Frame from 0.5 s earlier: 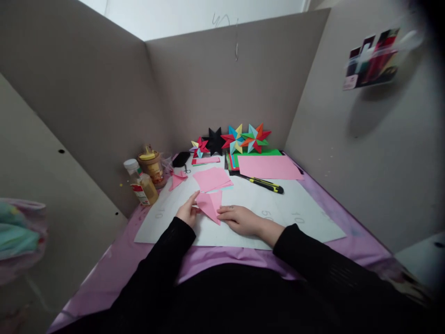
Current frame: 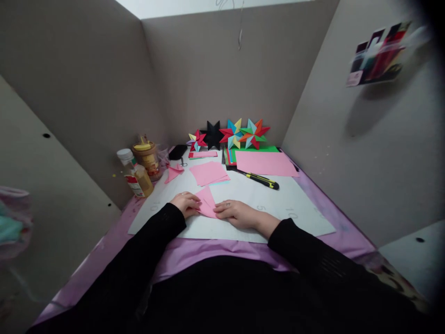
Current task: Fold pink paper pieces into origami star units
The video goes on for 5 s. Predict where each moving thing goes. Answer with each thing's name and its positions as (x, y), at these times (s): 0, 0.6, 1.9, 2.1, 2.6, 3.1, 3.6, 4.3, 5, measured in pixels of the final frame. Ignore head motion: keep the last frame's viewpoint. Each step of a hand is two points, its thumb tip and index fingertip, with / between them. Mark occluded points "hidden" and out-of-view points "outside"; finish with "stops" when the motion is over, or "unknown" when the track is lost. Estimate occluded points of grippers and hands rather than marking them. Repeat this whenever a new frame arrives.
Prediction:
left hand: (201, 214)/(201, 210) (202, 196)/(200, 198) (207, 196)/(204, 196) stops

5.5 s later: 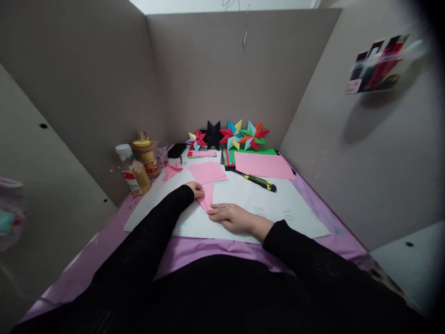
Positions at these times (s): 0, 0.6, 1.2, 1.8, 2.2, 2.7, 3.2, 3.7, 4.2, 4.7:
left hand: (205, 195)/(202, 196) (204, 196)/(202, 196) (204, 196)/(202, 196) (208, 232)/(214, 213) (183, 194)/(186, 188) (207, 217)/(210, 206) (191, 201)/(194, 192) (209, 219)/(212, 205) (207, 216)/(210, 208) (205, 214)/(207, 206)
right hand: (224, 220)/(208, 222) (225, 221)/(209, 222) (220, 225)/(207, 220) (218, 224)/(214, 223) (218, 223)/(207, 218) (219, 221)/(207, 219) (217, 222)/(205, 217) (218, 221)/(207, 218) (211, 207)/(203, 202) (207, 205)/(200, 199)

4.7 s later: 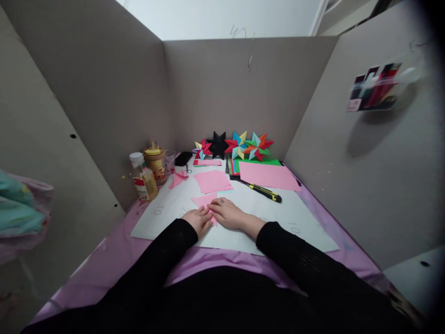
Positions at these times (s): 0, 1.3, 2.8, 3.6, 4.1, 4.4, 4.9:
left hand: (212, 223)/(213, 215) (212, 233)/(217, 224) (206, 226)/(212, 213) (203, 217)/(205, 217) (203, 218)/(205, 217) (203, 218)/(206, 217) (202, 218)/(206, 213)
right hand: (214, 214)/(207, 207) (216, 212)/(210, 208) (215, 200)/(213, 190) (221, 201)/(217, 193) (213, 208)/(212, 194) (213, 212)/(211, 188) (212, 211)/(209, 186)

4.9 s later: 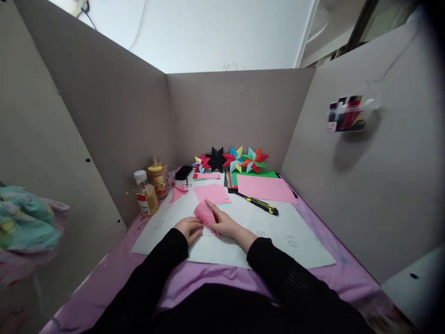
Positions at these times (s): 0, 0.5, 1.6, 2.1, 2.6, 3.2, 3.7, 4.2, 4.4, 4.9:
folded pink paper piece: (205, 215) (208, 217) (208, 219) (213, 200) (208, 202) (206, 203) (200, 200) (203, 198) (202, 201) (204, 195)
left hand: (201, 233)/(205, 227) (201, 231)/(204, 226) (197, 224)/(199, 223) (200, 215)/(196, 208) (210, 207)/(208, 207) (208, 208)/(208, 208) (206, 207)/(203, 208) (207, 207)/(204, 208) (210, 211)/(205, 207) (216, 213)/(213, 209)
right hand: (211, 225)/(207, 201) (211, 224)/(206, 203) (211, 225)/(206, 203) (216, 205)/(226, 187) (215, 214)/(215, 194) (216, 212)/(220, 212) (215, 215)/(212, 213) (216, 213)/(212, 214) (218, 211)/(213, 211) (218, 211)/(214, 208)

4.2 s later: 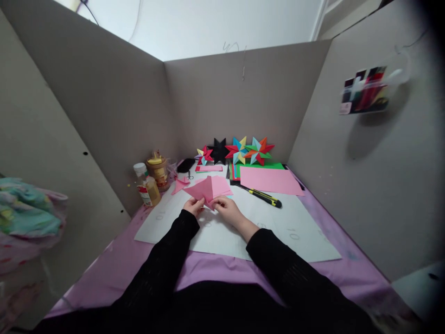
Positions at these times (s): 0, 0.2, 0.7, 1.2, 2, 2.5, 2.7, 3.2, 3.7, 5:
folded pink paper piece: (202, 190) (201, 193) (202, 187) (196, 190) (189, 190) (196, 190) (195, 194) (200, 189) (209, 191) (196, 189)
left hand: (205, 199)/(203, 199) (208, 203)/(204, 199) (214, 204)/(212, 200) (211, 201)/(211, 201) (203, 196)/(199, 201) (208, 200)/(205, 202) (200, 193)/(198, 193) (211, 202)/(208, 207) (215, 205)/(213, 208) (203, 197)/(201, 200)
right hand: (214, 204)/(211, 205) (216, 203)/(211, 203) (216, 203)/(212, 200) (216, 202)/(214, 201) (213, 207)/(214, 210) (210, 208)/(214, 212) (209, 211)/(213, 214) (213, 206)/(215, 208) (218, 201)/(219, 205) (209, 211)/(212, 213)

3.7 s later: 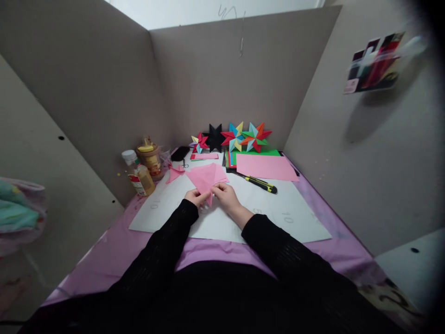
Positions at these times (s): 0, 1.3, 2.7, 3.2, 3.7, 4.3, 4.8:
folded pink paper piece: (204, 178) (190, 176) (209, 176) (207, 177) (221, 170) (213, 174) (211, 176)
left hand: (211, 192)/(208, 195) (198, 185)/(196, 188) unknown
right hand: (213, 188)/(215, 193) (204, 198)/(207, 200) (211, 190)/(213, 194) (210, 192)/(211, 194) (218, 185)/(218, 188) (215, 188)/(215, 190) (216, 187)/(213, 189)

